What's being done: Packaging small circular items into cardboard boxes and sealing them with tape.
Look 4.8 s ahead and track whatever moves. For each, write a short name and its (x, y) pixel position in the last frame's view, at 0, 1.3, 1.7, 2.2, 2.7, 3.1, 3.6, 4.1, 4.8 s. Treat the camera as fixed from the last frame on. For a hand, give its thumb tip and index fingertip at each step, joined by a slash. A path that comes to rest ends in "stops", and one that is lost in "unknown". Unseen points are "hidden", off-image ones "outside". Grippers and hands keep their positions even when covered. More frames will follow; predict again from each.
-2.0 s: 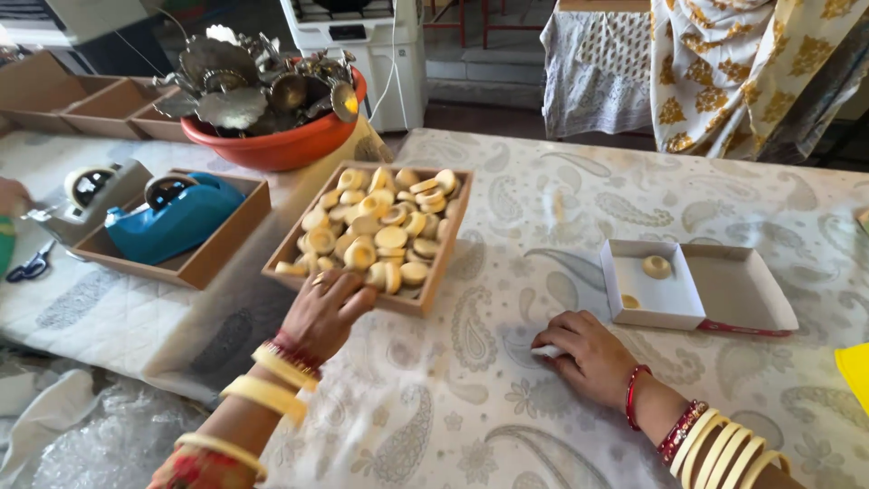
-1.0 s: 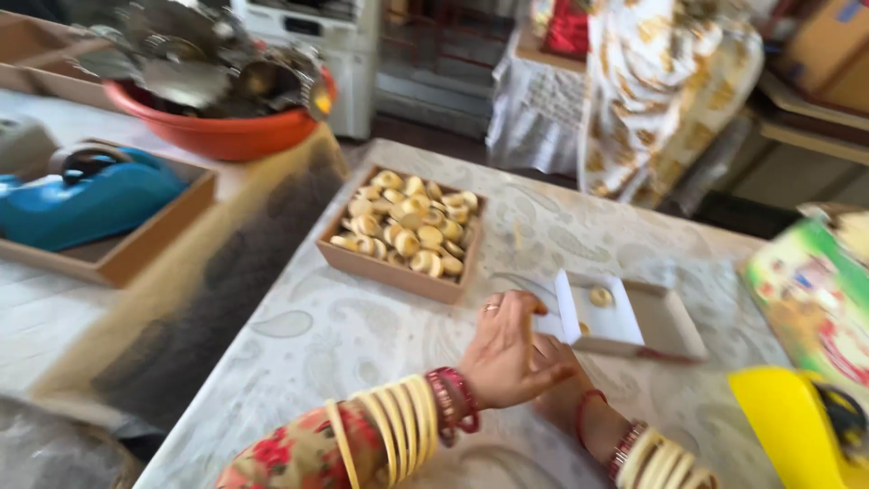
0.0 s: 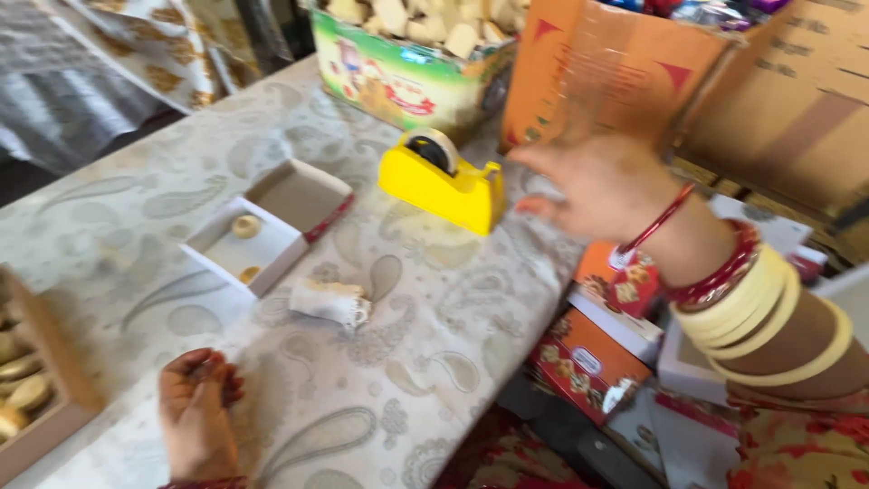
small white cloth: (330, 303) (330, 303) (320, 314) (308, 328) (65, 383) (190, 334) (106, 424) (80, 327) outside
wooden block with peg: hidden hidden (235, 391) (224, 420) (124, 381) (124, 372) (132, 379) outside (157, 413)
wooden block with peg: hidden hidden (255, 374) (239, 395) stops
left hand: (212, 363)/(201, 356) (247, 359)/(241, 353) (194, 351)/(219, 347) (242, 462)/(222, 393) (131, 384)/(138, 358) (139, 377)/(86, 358) (62, 348)/(120, 341) (23, 441)/outside (113, 402)/(93, 326)
right hand: (520, 208)/(511, 161) (291, 155)/(261, 87) (252, 396)/(221, 344) (329, 326)/(308, 322) (134, 374)/(98, 355) (167, 301)/(164, 304) (134, 397)/(138, 363) (124, 310)/(121, 312) (65, 487)/(47, 418)

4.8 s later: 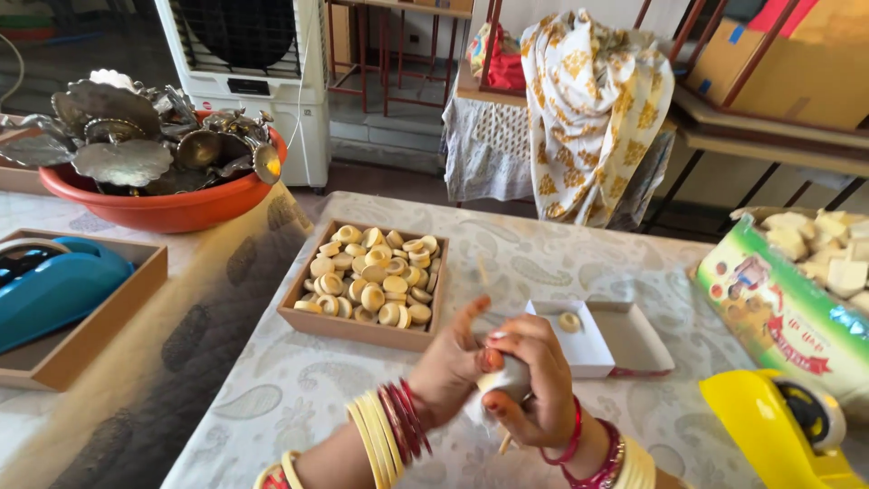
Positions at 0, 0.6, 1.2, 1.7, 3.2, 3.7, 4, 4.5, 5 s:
small white cloth: (502, 383) (525, 337) (516, 355) (502, 355) (542, 327) (537, 319) (501, 337) (494, 318) (496, 322)
wooden block with peg: (489, 380) (500, 342) (500, 375) (484, 361) (509, 359) (491, 329) (470, 312) (486, 321) (487, 317)
left hand: (496, 355)/(493, 298) (512, 361)/(495, 315) (482, 387)/(484, 330) (488, 387)/(488, 325) (536, 384)/(509, 338) (479, 337)/(501, 368) (464, 324)/(486, 358) (500, 375)/(501, 371) (490, 350)/(500, 373)
right hand: (488, 387)/(499, 340) (538, 324)/(521, 307) (512, 325)/(481, 352) (499, 361)/(501, 323) (555, 320)/(527, 320) (520, 316)/(528, 299) (504, 340)/(493, 323) (480, 351)/(473, 331) (511, 350)/(498, 294)

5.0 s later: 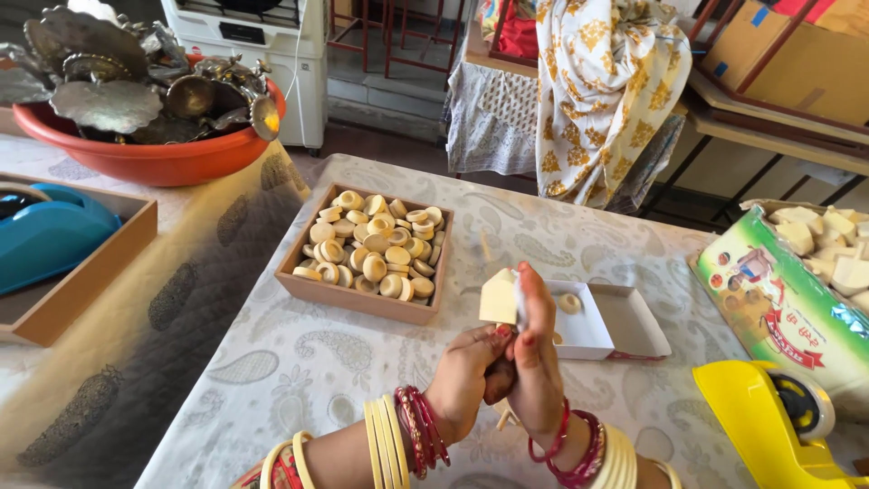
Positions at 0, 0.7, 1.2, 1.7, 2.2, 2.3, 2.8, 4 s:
small white cloth: (521, 302) (551, 329) (539, 290) (540, 297) (544, 316) (545, 320) (549, 342) (561, 347)
wooden block with peg: (500, 297) (535, 345) (529, 320) (517, 325) (513, 326) (508, 319) (527, 320) (527, 339)
left hand: (500, 331)/(510, 354) (502, 364)/(502, 349) (537, 352)/(525, 386) (513, 322)/(511, 302) (498, 301)/(515, 314) (502, 309)/(516, 307) (521, 351)/(525, 282) (525, 351)/(526, 327)
right hand: (535, 331)/(519, 274) (542, 299)/(516, 322) (565, 293)/(524, 292) (562, 291)/(541, 294) (532, 323)/(524, 298) (535, 327)/(528, 293) (550, 290)/(522, 270) (568, 343)/(558, 304)

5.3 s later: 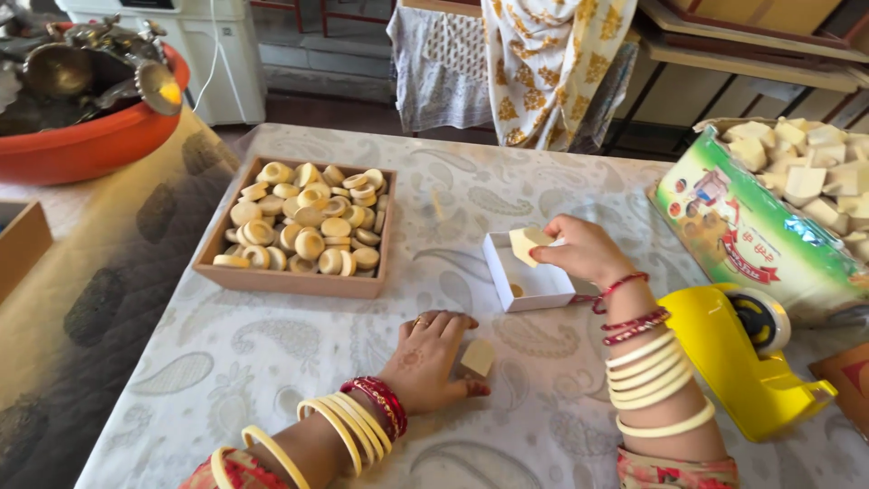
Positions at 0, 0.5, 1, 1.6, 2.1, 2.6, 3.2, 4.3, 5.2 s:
small white cloth: (558, 243) (542, 245) (528, 247) (521, 247) (557, 212) (448, 303) (452, 291) (478, 291) (460, 299)
wooden block with peg: (530, 244) (514, 244) (501, 253) (500, 249) (516, 253) stops
wooden block with peg: (477, 359) (477, 353) (475, 352) (486, 353) (473, 339) (451, 316) (454, 313) (458, 309) (459, 318)
left hand: (486, 390)/(471, 323) (485, 382)/(474, 331) (485, 382)/(477, 330) (488, 384)/(487, 332) (473, 357)/(475, 319) (458, 331)/(435, 332) (449, 336)/(434, 334) (434, 331)/(427, 322) (439, 331)/(433, 338)
right hand: (534, 252)/(547, 239) (502, 253)/(532, 250) (513, 253)/(515, 248) (515, 250)/(499, 237) (559, 213)/(549, 201) (458, 307)/(444, 292) (470, 307)/(451, 301) (480, 293)/(471, 283) (469, 310)/(456, 300)

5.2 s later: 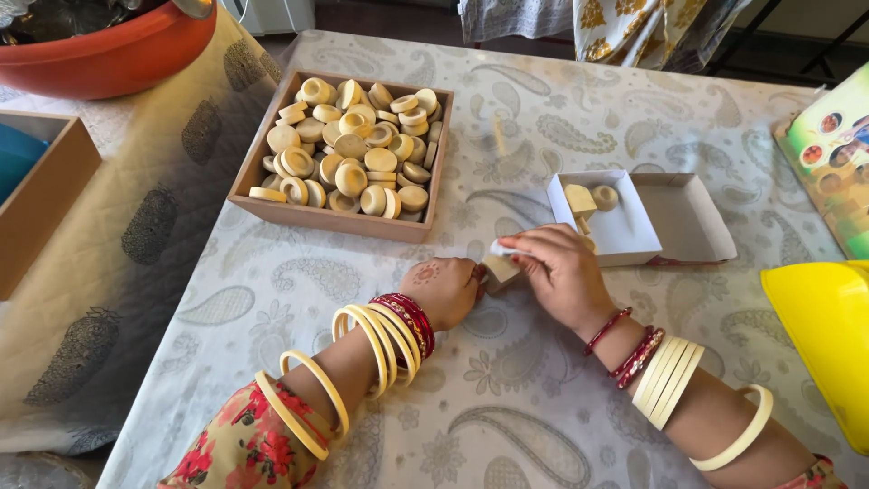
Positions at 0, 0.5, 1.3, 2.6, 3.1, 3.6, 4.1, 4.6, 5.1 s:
small white cloth: (504, 249) (524, 255) (516, 239) (539, 248) (494, 269) (557, 246) (533, 339) (568, 270) (542, 303)
wooden block with peg: (500, 269) (499, 269) (504, 253) (533, 275) (485, 277) (481, 263) (491, 288) (515, 284) (501, 272)
left hand: (477, 280)/(469, 286) (473, 277)/(466, 277) (486, 264)/(495, 285) (511, 293)/(521, 316) (516, 286)/(499, 268) (457, 243)/(488, 255) (478, 253)/(499, 279) (516, 341)/(508, 271) (503, 281)/(504, 254)
right hand: (512, 262)/(499, 250) (521, 256)/(509, 243) (530, 258)/(511, 242) (556, 295)/(547, 225) (501, 288)/(496, 246) (546, 251)/(533, 239) (507, 304)/(496, 291) (545, 273)/(543, 256) (526, 305)/(528, 295)

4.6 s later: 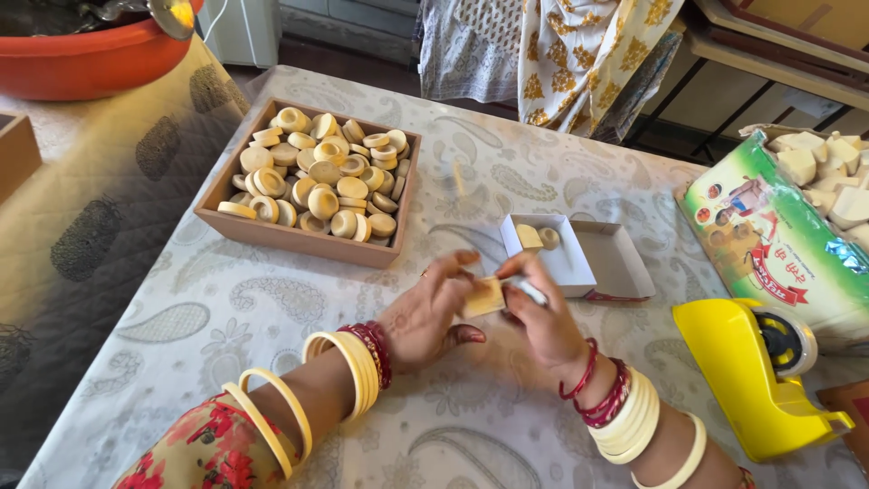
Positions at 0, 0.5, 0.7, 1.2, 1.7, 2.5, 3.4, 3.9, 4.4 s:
small white cloth: (527, 288) (506, 313) (515, 299) (478, 314) (516, 286) (518, 286) (505, 279) (463, 297) (452, 302)
wooden block with peg: (482, 296) (469, 286) (476, 307) (459, 297) (479, 296) (470, 294) (450, 292) (438, 295) (430, 298)
left hand: (484, 345)/(480, 281) (471, 293)/(471, 271) (476, 325)/(476, 281) (441, 258)/(456, 306) (472, 310)/(481, 271) (468, 312)/(476, 279) (450, 315)/(455, 269) (441, 320)/(442, 277) (440, 324)/(459, 282)
right hand: (507, 290)/(505, 275) (491, 315)/(495, 305) (496, 303)/(500, 288) (483, 320)/(483, 316) (500, 288)/(495, 278) (498, 291)/(497, 279) (509, 284)/(501, 262) (476, 310)/(469, 302) (465, 325)/(455, 318)

